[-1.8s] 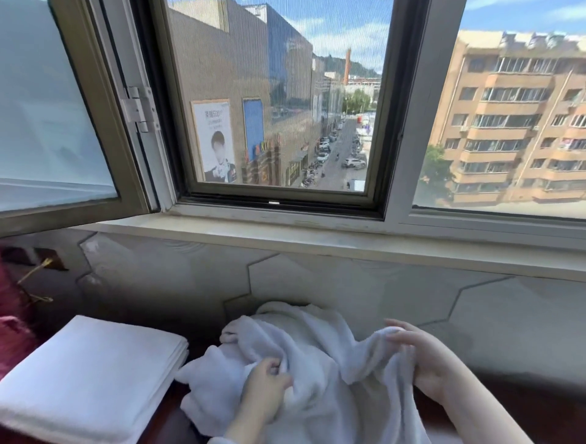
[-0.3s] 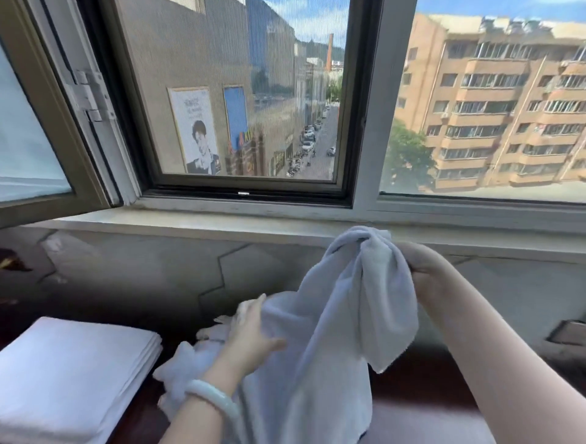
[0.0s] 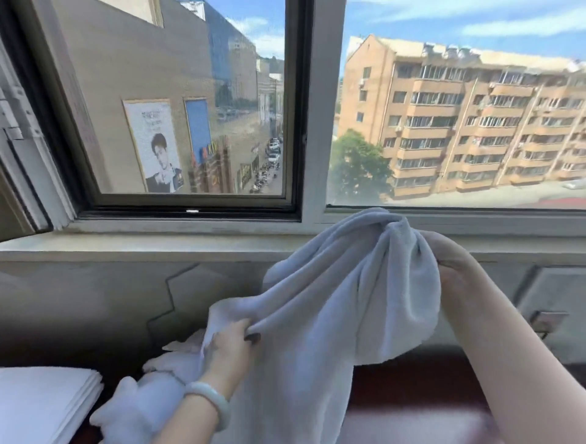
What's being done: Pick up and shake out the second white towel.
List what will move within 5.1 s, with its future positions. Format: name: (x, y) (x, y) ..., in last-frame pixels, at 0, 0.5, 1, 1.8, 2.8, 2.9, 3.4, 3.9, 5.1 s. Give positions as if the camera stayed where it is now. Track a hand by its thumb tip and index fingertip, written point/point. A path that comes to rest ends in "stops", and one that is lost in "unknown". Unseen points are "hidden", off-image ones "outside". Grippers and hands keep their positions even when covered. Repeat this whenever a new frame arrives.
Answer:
white towel: (320, 316) (468, 366) (404, 421) (517, 382) (542, 409) (559, 398) (514, 413) (483, 420) outside
left hand: (260, 335)/(257, 336) (423, 314)/(429, 322) (355, 422)/(358, 428) (431, 321)/(439, 322) (479, 396)/(484, 389) (460, 381)/(442, 370) (382, 351)/(385, 349) (432, 352)/(415, 351) (464, 195)/(477, 204)
right hand: (393, 238)/(390, 240) (554, 291)/(536, 297) outside outside/(585, 325) outside/(583, 318) outside (585, 350)/(572, 347) (476, 403)/(462, 420) outside

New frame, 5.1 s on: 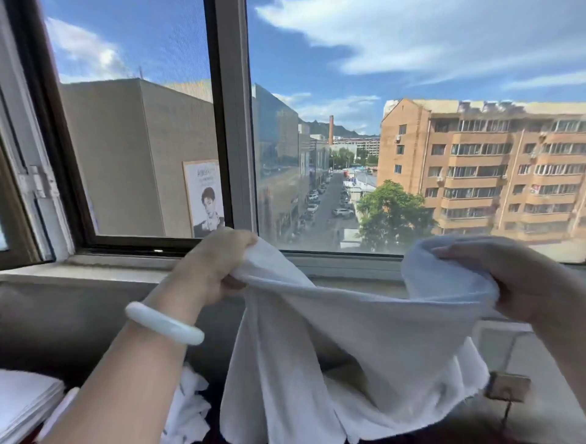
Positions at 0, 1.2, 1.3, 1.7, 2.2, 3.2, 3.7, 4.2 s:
white towel: (343, 348) (352, 422) (347, 437) outside outside outside (302, 442) outside
left hand: (259, 237)/(263, 244) (272, 341)/(286, 326) (294, 335)/(303, 334) outside outside outside/(294, 439) (279, 434)/(296, 439) (271, 441)/outside
right hand: (429, 261)/(416, 257) (382, 410)/(359, 372) (365, 416)/(332, 379) outside outside outside (290, 424)/(293, 432) outside/(285, 433)

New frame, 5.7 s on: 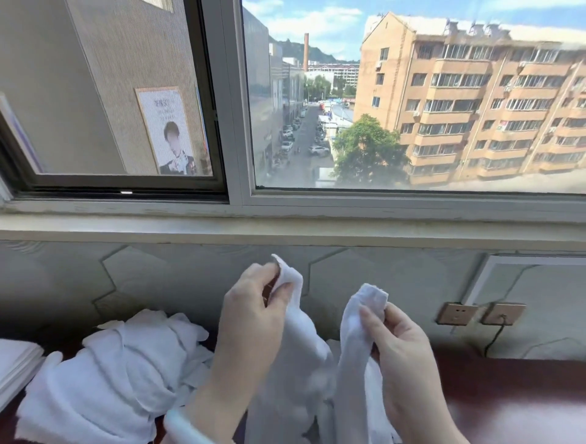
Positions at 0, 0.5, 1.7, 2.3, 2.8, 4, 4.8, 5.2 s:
white towel: (320, 375) (339, 393) (334, 413) (359, 338) (362, 331) (410, 348) (488, 199) (512, 126)
left hand: (288, 280)/(288, 295) (316, 360)/(315, 378) (321, 361)/(329, 360) (303, 312)/(323, 300) (321, 322)/(323, 326) (330, 250)/(322, 258) outside outside
right hand: (359, 310)/(350, 315) (340, 359)/(344, 374) (326, 376)/(314, 357) (358, 225)/(350, 221) (396, 204)/(394, 203) outside/(583, 271) outside outside

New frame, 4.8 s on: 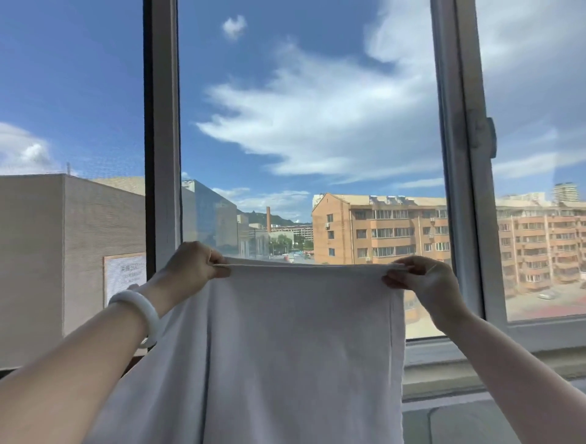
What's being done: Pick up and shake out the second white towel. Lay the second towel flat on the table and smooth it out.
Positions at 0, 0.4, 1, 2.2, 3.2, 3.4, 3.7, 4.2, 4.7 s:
white towel: (288, 366) (288, 326) (292, 349) outside outside outside outside outside outside
left hand: (231, 270)/(228, 269) (227, 223)/(224, 218) (230, 256)/(228, 256) outside outside outside outside outside outside
right hand: (382, 271)/(390, 268) (391, 228)/(396, 225) (383, 241)/(390, 238) outside outside outside outside outside outside

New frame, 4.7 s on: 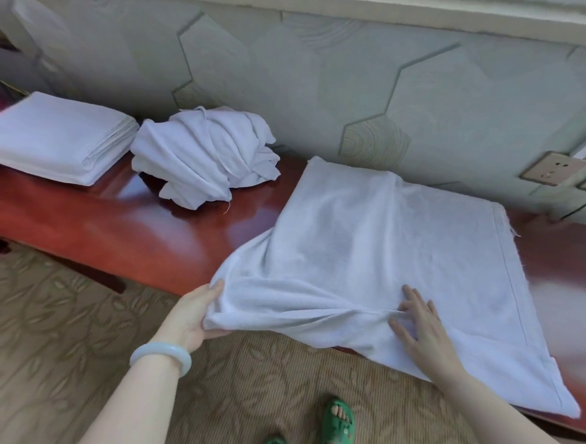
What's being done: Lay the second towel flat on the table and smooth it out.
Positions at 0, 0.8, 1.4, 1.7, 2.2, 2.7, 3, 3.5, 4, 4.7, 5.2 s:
white towel: (389, 270) (383, 279) (372, 285) (380, 287) (386, 282) (387, 283) (387, 288) (393, 282) (402, 284) (407, 259) (401, 257)
left hand: (223, 280)/(232, 288) (184, 331)/(194, 329) (161, 346)/(179, 341) (261, 284)/(263, 264) (275, 297)/(266, 264) (343, 363)/(340, 346) (329, 361)/(331, 353) (346, 331)/(348, 337) (360, 309)/(362, 277) (315, 234)/(311, 241) (276, 224)/(267, 233)
right hand: (390, 317)/(398, 293) (393, 326)/(391, 315) (401, 315)/(421, 351) (428, 327)/(430, 335) (432, 320)/(432, 293) (432, 417)/(421, 390) (451, 407)/(435, 396) (448, 383)/(440, 385) (437, 315)/(443, 297) (414, 270)/(425, 250) (419, 270)/(429, 250)

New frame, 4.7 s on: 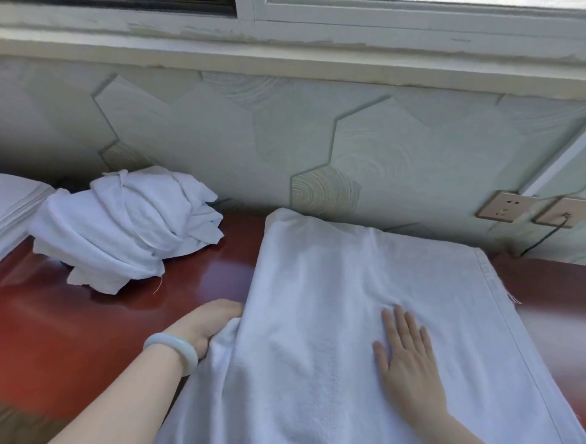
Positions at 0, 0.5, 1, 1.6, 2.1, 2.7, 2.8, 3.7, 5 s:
white towel: (366, 339) (359, 336) (370, 324) (354, 295) (347, 286) (338, 272) (338, 273) (346, 269) (344, 285)
left hand: (257, 316)/(252, 326) (213, 304)/(202, 317) (241, 288)/(234, 301) (243, 265)/(238, 262) (239, 244)/(233, 256) (231, 230)/(231, 234) (245, 225)/(244, 222) (275, 226)/(271, 223) (295, 284)/(285, 263)
right hand: (380, 343)/(389, 313) (384, 343)/(393, 313) (373, 303)/(376, 288) (362, 294)/(365, 279) (363, 300)/(366, 277) (355, 271)/(362, 254) (354, 267)/(363, 256) (355, 274)/(363, 256) (378, 304)/(383, 282)

